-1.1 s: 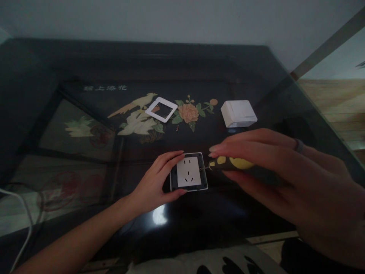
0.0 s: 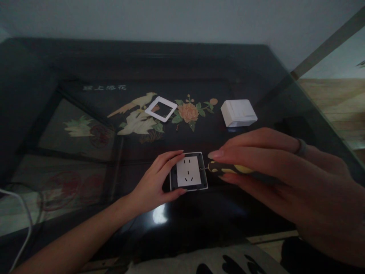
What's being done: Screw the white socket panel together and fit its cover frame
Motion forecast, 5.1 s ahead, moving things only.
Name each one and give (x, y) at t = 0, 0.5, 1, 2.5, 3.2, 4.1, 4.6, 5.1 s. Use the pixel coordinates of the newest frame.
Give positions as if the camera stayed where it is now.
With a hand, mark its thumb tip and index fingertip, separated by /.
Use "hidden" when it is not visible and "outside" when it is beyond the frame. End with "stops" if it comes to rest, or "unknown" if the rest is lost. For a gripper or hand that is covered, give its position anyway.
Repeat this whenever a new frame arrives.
yellow and black screwdriver: (224, 167) (229, 160) (223, 160) (225, 153) (225, 157) (226, 154) (227, 161) (227, 162)
right hand: (227, 168)/(209, 160) (231, 164)/(204, 147) (239, 162)/(205, 135) (239, 159)/(212, 133) (237, 160)/(208, 129) (233, 165)/(214, 139) (219, 165)/(217, 148) (215, 164)/(221, 152)

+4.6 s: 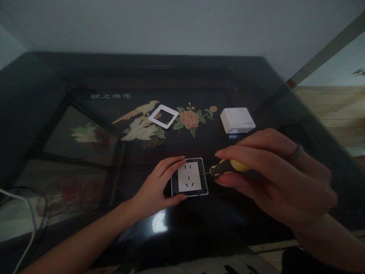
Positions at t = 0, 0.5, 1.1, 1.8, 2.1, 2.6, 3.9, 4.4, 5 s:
yellow and black screwdriver: (224, 167) (224, 168) (224, 166) (220, 163) (219, 165) (219, 171) (222, 161) (240, 135) (184, 142)
left hand: (185, 194)/(187, 162) (186, 195)/(187, 162) (185, 195)/(187, 162) (186, 195)/(187, 162) (185, 195)/(187, 162) (185, 195)/(186, 161) (185, 195)/(187, 162) (178, 176)/(181, 160) (179, 179)/(185, 166)
right hand: (217, 170)/(215, 156) (213, 170)/(219, 159) (216, 176)/(213, 153) (233, 165)/(204, 148) (222, 165)/(211, 160) (225, 171)/(201, 160) (212, 162)/(211, 152) (241, 128)/(256, 113) (192, 142)/(194, 139)

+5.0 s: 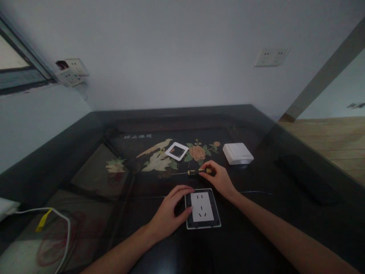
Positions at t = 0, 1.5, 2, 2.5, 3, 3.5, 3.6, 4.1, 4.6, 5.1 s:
small metal screw: hidden (188, 191) (191, 200) (192, 201) (193, 201) (193, 203) (192, 203) (193, 202) stops
left hand: (191, 206)/(196, 193) (183, 192)/(183, 192) (188, 203)/(188, 197) (191, 204)/(193, 205) (193, 207)/(195, 208) (193, 208)/(192, 208) (192, 207)/(192, 209) (189, 208)/(192, 200) (190, 204)/(193, 200) (185, 191)/(190, 188)
right hand: (200, 172)/(202, 169) (214, 178)/(209, 181) (201, 237)/(196, 194) (201, 230)/(195, 196) (201, 232)/(195, 196) (201, 232)/(195, 197) (200, 232)/(195, 197) (202, 232)/(196, 198) (201, 233)/(196, 198) (201, 240)/(196, 197)

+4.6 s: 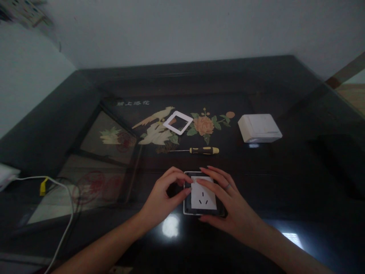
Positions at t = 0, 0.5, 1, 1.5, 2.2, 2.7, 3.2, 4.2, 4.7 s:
yellow and black screwdriver: (198, 151) (198, 151) (202, 144) (152, 144) (162, 160) (164, 163) (189, 173) (187, 187) (180, 186)
left hand: (189, 188)/(192, 184) (184, 174)/(190, 171) (208, 149)/(210, 144) (143, 135)/(130, 110) (158, 161)/(145, 136) (162, 166)/(148, 140) (198, 187)/(202, 165) (194, 204)/(211, 179) (191, 199)/(200, 188)
right hand: (200, 216)/(196, 182) (199, 224)/(197, 181) (204, 211)/(199, 178) (207, 207)/(201, 177) stops

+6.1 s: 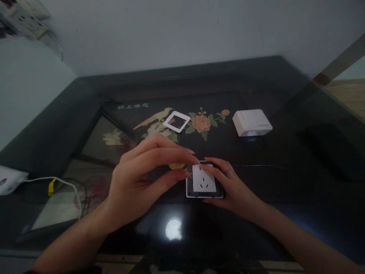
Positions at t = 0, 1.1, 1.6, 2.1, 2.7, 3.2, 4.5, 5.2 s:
yellow and black screwdriver: (180, 167) (182, 158) (183, 159) (183, 160) (180, 163) (177, 159) (182, 164) (183, 161)
left hand: (186, 170)/(196, 161) (180, 158)/(194, 139) (181, 161)/(198, 144) (178, 161)/(196, 139) (189, 170)/(192, 158) (182, 157)/(184, 141) (190, 172)/(193, 157) (178, 160)/(193, 141)
right hand: (207, 195)/(200, 167) (206, 196)/(199, 167) (205, 200)/(201, 163) stops

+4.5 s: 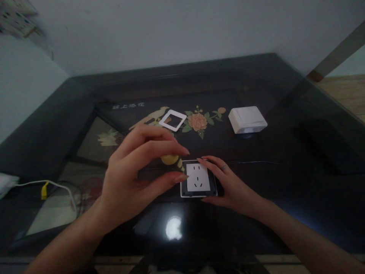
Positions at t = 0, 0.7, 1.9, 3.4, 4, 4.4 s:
left hand: (184, 170)/(186, 154) (172, 158)/(186, 138) (181, 166)/(181, 152) (182, 166)/(191, 146) (175, 162)/(188, 145) (182, 170)/(188, 155)

